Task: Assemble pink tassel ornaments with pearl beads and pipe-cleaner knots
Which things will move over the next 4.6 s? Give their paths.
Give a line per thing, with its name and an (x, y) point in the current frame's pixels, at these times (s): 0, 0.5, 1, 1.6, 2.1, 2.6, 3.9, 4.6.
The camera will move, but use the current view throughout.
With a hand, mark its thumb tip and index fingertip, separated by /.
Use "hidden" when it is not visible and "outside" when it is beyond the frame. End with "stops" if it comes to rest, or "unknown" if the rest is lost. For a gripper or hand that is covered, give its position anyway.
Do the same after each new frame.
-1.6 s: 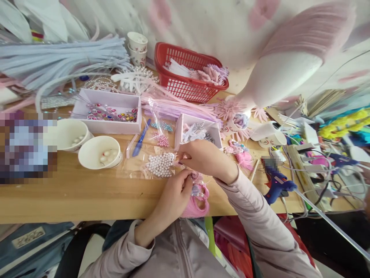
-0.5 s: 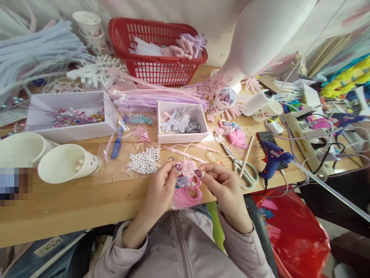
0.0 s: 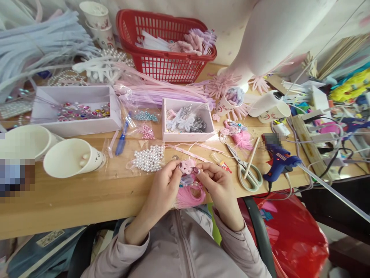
left hand: (180, 166)/(187, 165) (182, 168)/(188, 166) (187, 172)/(190, 166) (187, 169)/(187, 163) (188, 170)/(189, 164) (174, 163)/(176, 161) (189, 170)/(181, 151) (190, 171)/(177, 143)

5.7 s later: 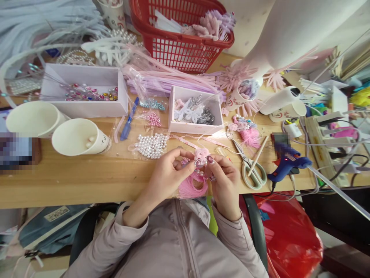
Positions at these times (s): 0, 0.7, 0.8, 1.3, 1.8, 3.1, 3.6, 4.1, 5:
left hand: (197, 163)/(195, 160) (197, 162)/(196, 160) (198, 162)/(200, 163) (200, 163)/(201, 166) (202, 162)/(200, 162) (203, 164)/(200, 162) (194, 155)/(194, 157) (182, 158)/(177, 162) (196, 152)/(204, 152)
right hand: (208, 158)/(203, 161) (208, 158)/(203, 161) (208, 158)/(203, 161) (209, 159)/(204, 160) (211, 159)/(206, 161) (212, 159)/(206, 161) (207, 162)/(201, 162) (212, 158)/(207, 160) (208, 171)/(203, 171)

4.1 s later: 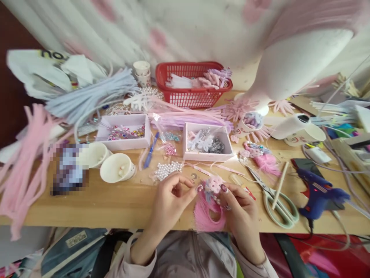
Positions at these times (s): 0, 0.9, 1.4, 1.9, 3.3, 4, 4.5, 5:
pink tassel ornament with pearls and lavender knot: (208, 210) (211, 213) (220, 219) (224, 220) (213, 205) (215, 204) (214, 207) (217, 206)
small pink flower charm: (214, 185) (214, 193) (220, 197) (224, 197) (228, 180) (228, 181) (221, 182) (222, 184)
left hand: (196, 187)/(192, 190) (208, 183)/(216, 183) (265, 168)/(262, 158) unknown
right hand: (224, 188)/(220, 189) (223, 201)/(218, 201) (229, 201)/(222, 204) (233, 200)/(224, 202) (235, 183)/(230, 185) (235, 185)/(231, 186) (229, 189)/(225, 189) (229, 190)/(224, 190)

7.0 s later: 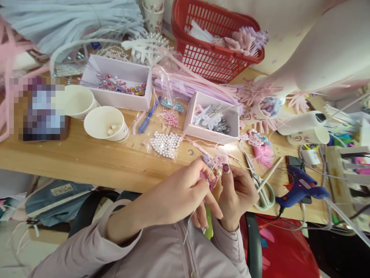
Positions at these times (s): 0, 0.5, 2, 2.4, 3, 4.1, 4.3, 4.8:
pink tassel ornament with pearls and lavender knot: (210, 176) (203, 182) (223, 185) (217, 183) (217, 184) (209, 182) (209, 181) (211, 174)
small pink flower charm: (220, 161) (219, 161) (249, 157) (261, 157) (233, 163) (214, 163) (213, 161) (232, 157)
left hand: (206, 184)/(212, 185) (196, 161)/(203, 162) (183, 143)/(180, 145) (133, 145)/(135, 132) (197, 152)/(209, 147) (207, 162)/(211, 164) (205, 159)/(209, 163) (205, 154)/(211, 155)
right hand: (226, 167)/(221, 169) (224, 166)/(220, 170) (260, 163)/(249, 163) (270, 165)/(255, 163) (241, 169)/(234, 170) (221, 167)/(219, 167) (220, 165)/(217, 166) (238, 160)/(234, 163)

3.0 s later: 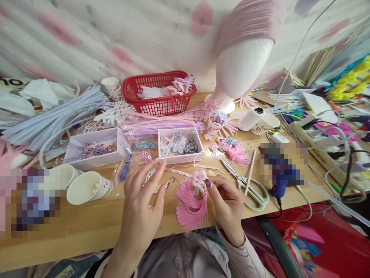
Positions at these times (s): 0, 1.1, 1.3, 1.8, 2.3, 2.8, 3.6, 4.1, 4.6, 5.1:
pink tassel ornament with pearls and lavender knot: (193, 203) (181, 201) (181, 199) (182, 193) (189, 199) (189, 220) (185, 204) (186, 203) (187, 202) (189, 205)
small pink flower charm: (199, 178) (189, 186) (188, 185) (202, 173) (221, 168) (217, 168) (211, 173) (210, 178) stops
left hand: (161, 182)/(169, 174) (180, 185)/(184, 185) (178, 184)/(182, 186) (176, 179)/(181, 177) (181, 183)/(185, 198) (205, 178)/(211, 179) (200, 178)/(203, 180) (198, 182)/(201, 188) (198, 183)/(203, 188) (199, 184)/(204, 189)
right hand: (207, 181)/(203, 184) (192, 185)/(191, 186) (191, 184)/(190, 185) (203, 174)/(203, 177) (219, 174)/(231, 188) (214, 173)/(223, 185) (211, 173)/(207, 180) (207, 176)/(206, 181) (208, 178)/(204, 181) (205, 180)/(206, 183)

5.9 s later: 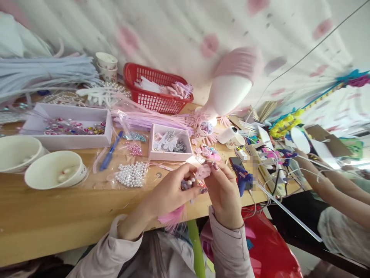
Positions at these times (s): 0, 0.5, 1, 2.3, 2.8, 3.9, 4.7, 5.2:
pink tassel ornament with pearls and lavender knot: (179, 205) (181, 198) (178, 195) (163, 188) stops
small pink flower charm: (203, 171) hidden hidden (187, 178) stops
pink tassel ornament with flower and hanging cord: (210, 153) (210, 153) (210, 153) (210, 153) (211, 150) (228, 150) (234, 145) (220, 136)
left hand: (200, 189)/(202, 178) (206, 191)/(192, 172) (185, 176)/(178, 179) (133, 170)/(138, 163) (142, 171)/(143, 178) (224, 140)/(232, 118) (267, 104)/(261, 99) (266, 30)/(262, 25)
right hand: (212, 165)/(209, 165) (227, 134)/(222, 136) (229, 138)/(224, 138) (197, 155)/(199, 149) (199, 154)/(200, 149) (276, 94)/(274, 96) (293, 58)/(303, 52) (321, 72)/(295, 84)

